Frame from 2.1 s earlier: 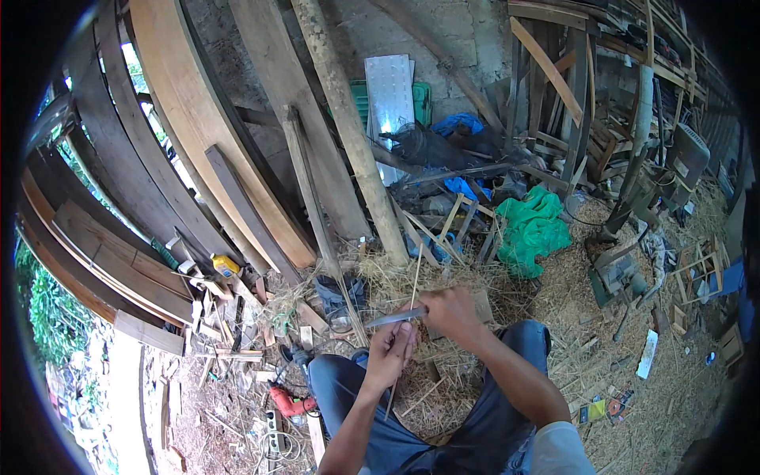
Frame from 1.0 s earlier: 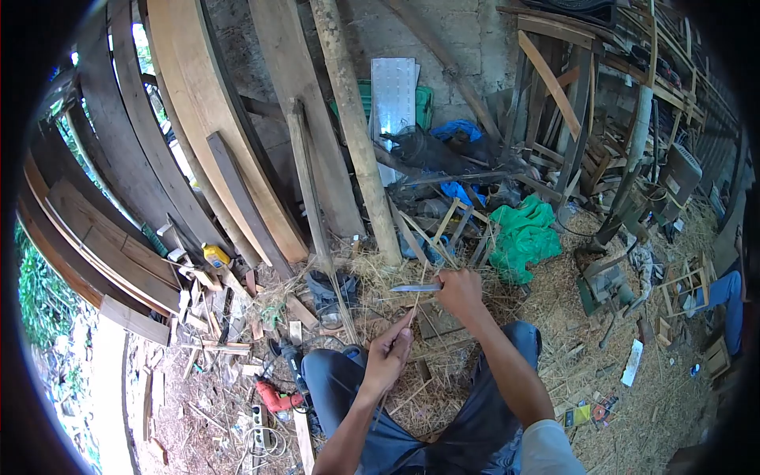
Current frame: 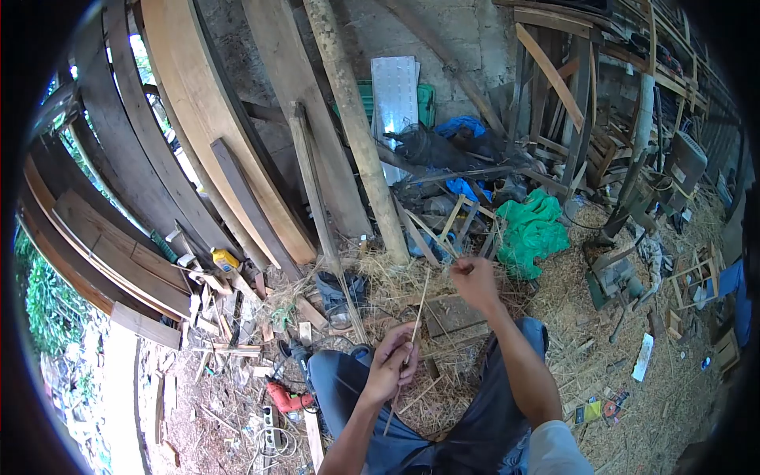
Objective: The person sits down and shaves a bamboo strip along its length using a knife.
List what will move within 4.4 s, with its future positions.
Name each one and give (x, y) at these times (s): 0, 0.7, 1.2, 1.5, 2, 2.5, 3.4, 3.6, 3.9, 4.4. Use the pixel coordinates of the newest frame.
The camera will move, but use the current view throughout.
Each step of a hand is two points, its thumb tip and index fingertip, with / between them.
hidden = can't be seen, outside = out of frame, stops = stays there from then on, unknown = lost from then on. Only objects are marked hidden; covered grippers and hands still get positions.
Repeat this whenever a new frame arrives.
knife with dark handle: (455, 258) (413, 312) (415, 308) (431, 283) (407, 316) (450, 260) (419, 304) (412, 313) (457, 258) (429, 293)
left hand: (412, 347)/(416, 325) (414, 319)/(417, 301) (413, 319)/(417, 301) (408, 316)/(412, 299) (401, 326)/(405, 307) (408, 337)/(413, 317) (407, 331)/(413, 313) (407, 329)/(414, 312) (410, 343)/(419, 324) (409, 336)/(418, 318)
right hand: (452, 270)/(455, 273) (423, 303)/(426, 300) (427, 296)/(431, 296) (445, 279)/(445, 279) (417, 308)/(421, 304) (453, 265)/(459, 264) (432, 296)/(436, 296) (422, 304)/(426, 304) (469, 260)/(469, 262) (436, 290)/(439, 291)

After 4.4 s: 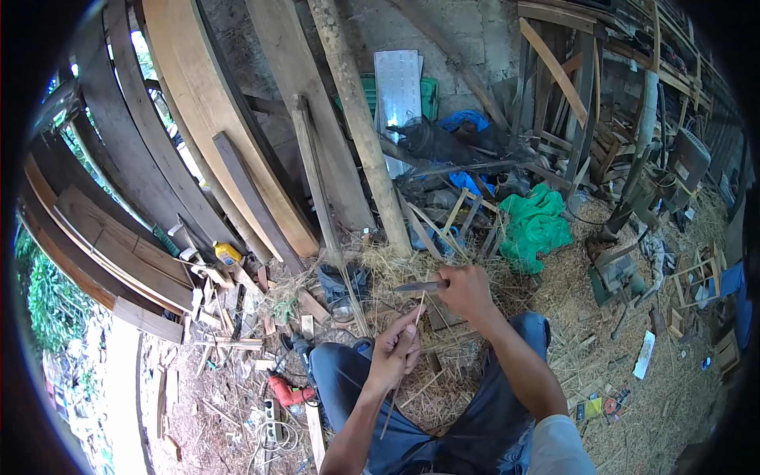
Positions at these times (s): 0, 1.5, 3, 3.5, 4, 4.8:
knife with dark handle: (432, 285) (418, 308) (442, 268) (453, 247) (416, 267) (433, 257)
thin bamboo strip: (412, 334) (411, 335) (413, 309) (396, 312) (405, 305) (401, 316)
left hand: (412, 327)/(421, 310) (413, 322)/(419, 309) (413, 313)/(417, 311) (395, 302)/(409, 307) (403, 306)/(413, 311) (401, 318)/(412, 322)
right hand: (439, 282)/(442, 283) (428, 295)/(433, 299) (457, 268)/(459, 268) (457, 254)/(462, 263) (427, 273)/(416, 263) (449, 265)/(439, 260)

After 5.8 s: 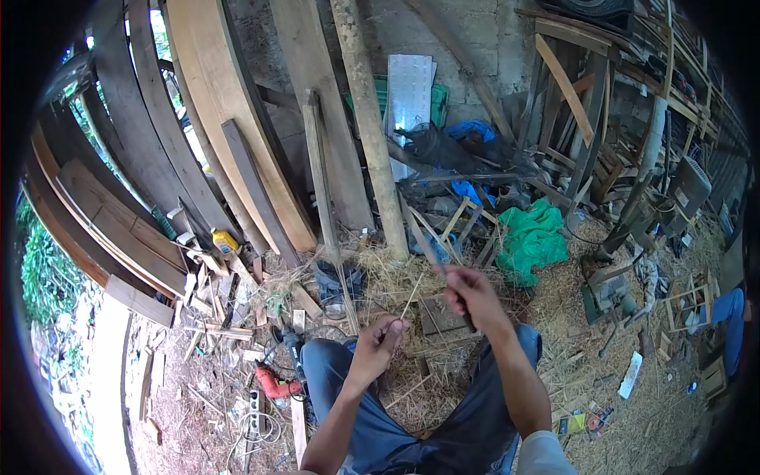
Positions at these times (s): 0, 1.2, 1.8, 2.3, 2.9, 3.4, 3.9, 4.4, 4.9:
knife with dark handle: (436, 264) (443, 281) (427, 285) (424, 291) (427, 296) (431, 303) (434, 310) (437, 326) (436, 324)
thin bamboo strip: (398, 323) (393, 277) (404, 278) (416, 280) (418, 286) (425, 285) (422, 282) (423, 284) (423, 288)
left hand: (398, 323)/(406, 329) (393, 268)/(394, 264) (402, 273)/(401, 270) (413, 275)/(411, 272) (416, 276)/(414, 275) (418, 278)/(416, 275) (417, 276)/(416, 273) (419, 279)/(418, 275) (421, 285)/(418, 282)
right hand: (450, 276)/(439, 273) (444, 297)/(442, 295) (428, 299)/(435, 290) (425, 305)/(431, 303) (427, 310)/(433, 310) (432, 319)/(437, 312) (434, 324)/(440, 321) (444, 338)/(447, 334) (442, 334)/(446, 334)

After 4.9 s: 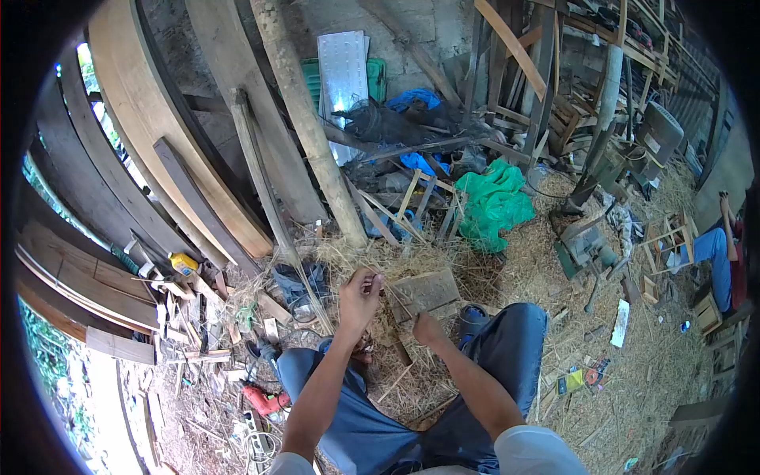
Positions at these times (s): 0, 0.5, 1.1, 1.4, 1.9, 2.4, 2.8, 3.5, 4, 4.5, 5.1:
knife with dark handle: (407, 311) (413, 317) (390, 293) (403, 306) (397, 304) (393, 305) (401, 313) (400, 305) (402, 301) (413, 316) (405, 314)
thin bamboo strip: (382, 281) (389, 290) (383, 293) (383, 294) (383, 294) (384, 299) (376, 303) (386, 296) (386, 296) (390, 298) (389, 291)
left hand: (379, 279)/(376, 276) (385, 288)/(383, 284) (380, 290)/(377, 287) (376, 288)/(376, 286) (381, 291)/(379, 288) (379, 294)/(380, 292) (371, 302)/(371, 299) (382, 290)/(384, 286) (384, 292)/(385, 288) (389, 293)/(388, 289) (388, 287)/(383, 284)
right hand: (415, 321)/(420, 320) (419, 324)/(422, 323) (392, 305)/(398, 305) (411, 317)/(416, 319) (399, 311)/(406, 314) (399, 310)/(405, 308) (405, 320)/(412, 322) (404, 309)/(410, 312) (401, 313)/(405, 314) (415, 328)/(420, 328) (402, 321)/(407, 325)

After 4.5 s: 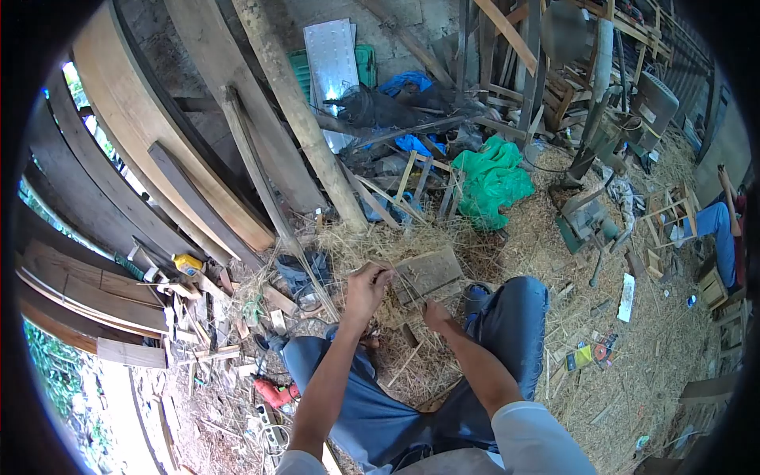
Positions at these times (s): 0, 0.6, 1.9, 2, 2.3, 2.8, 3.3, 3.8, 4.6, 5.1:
knife with dark handle: (417, 297) (408, 295) (386, 246) (383, 242) (387, 238) (439, 206) (485, 208) (440, 224) (399, 244) (375, 285)
thin bamboo strip: (391, 278) (389, 271) (297, 232) (306, 225) (314, 218) (355, 280) (405, 297) (394, 297) (375, 303) (376, 296)
left hand: (388, 273)/(388, 269) (388, 267)/(383, 264) (285, 228)/(282, 222) (309, 232)/(306, 225) (337, 248)/(321, 239) (330, 306)/(331, 296) (378, 345)/(380, 336) (382, 328)/(386, 320) (368, 313)/(383, 308) (371, 312)/(375, 309)
right hand: (420, 309)/(425, 309) (406, 302)/(411, 305) (382, 270)/(381, 273) (382, 266)/(380, 270) (386, 263)/(383, 267) (439, 224)/(421, 237) (448, 235)/(441, 230) (408, 260)/(409, 254) (407, 256)/(395, 255) (388, 293)/(389, 300)

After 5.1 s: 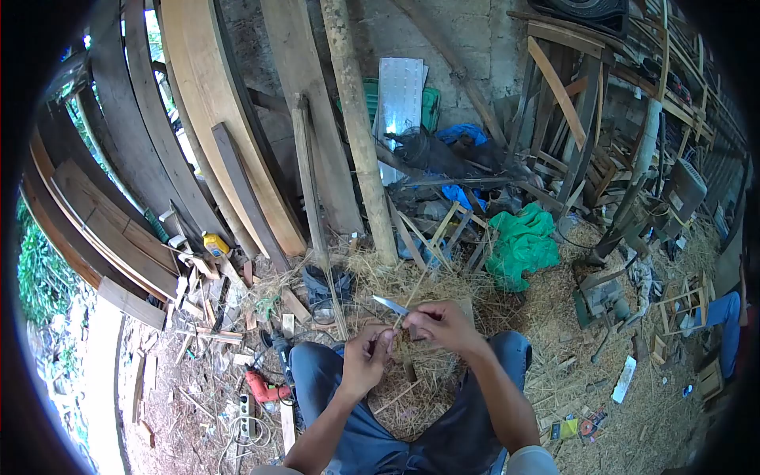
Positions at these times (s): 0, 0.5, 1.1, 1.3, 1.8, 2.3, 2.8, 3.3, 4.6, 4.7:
knife with dark handle: (400, 311) (450, 268) (375, 333) (378, 335) (380, 347) (409, 309) (413, 301) (392, 333) (394, 330) (409, 323)
thin bamboo strip: (398, 321) (397, 328) (387, 317) (394, 321) (392, 333) (389, 335) (379, 326) (399, 331) (399, 335) (398, 342)
left hand: (390, 333)/(393, 332) (384, 344)/(388, 347) (380, 342)/(385, 343) (379, 352)/(385, 354) (381, 356)/(389, 362) (379, 357)/(386, 366) (371, 348)/(380, 355) (385, 358)/(389, 364) (384, 361)/(388, 366) (382, 367)/(386, 371)
right hand: (410, 321)/(408, 327) (459, 277)/(456, 290) (385, 336)/(378, 331) (388, 337)/(385, 343) (389, 347)/(386, 345) (415, 312)/(413, 315) (419, 312)/(414, 312) (398, 334)/(394, 340) (400, 330)/(396, 338) (412, 319)/(410, 327)

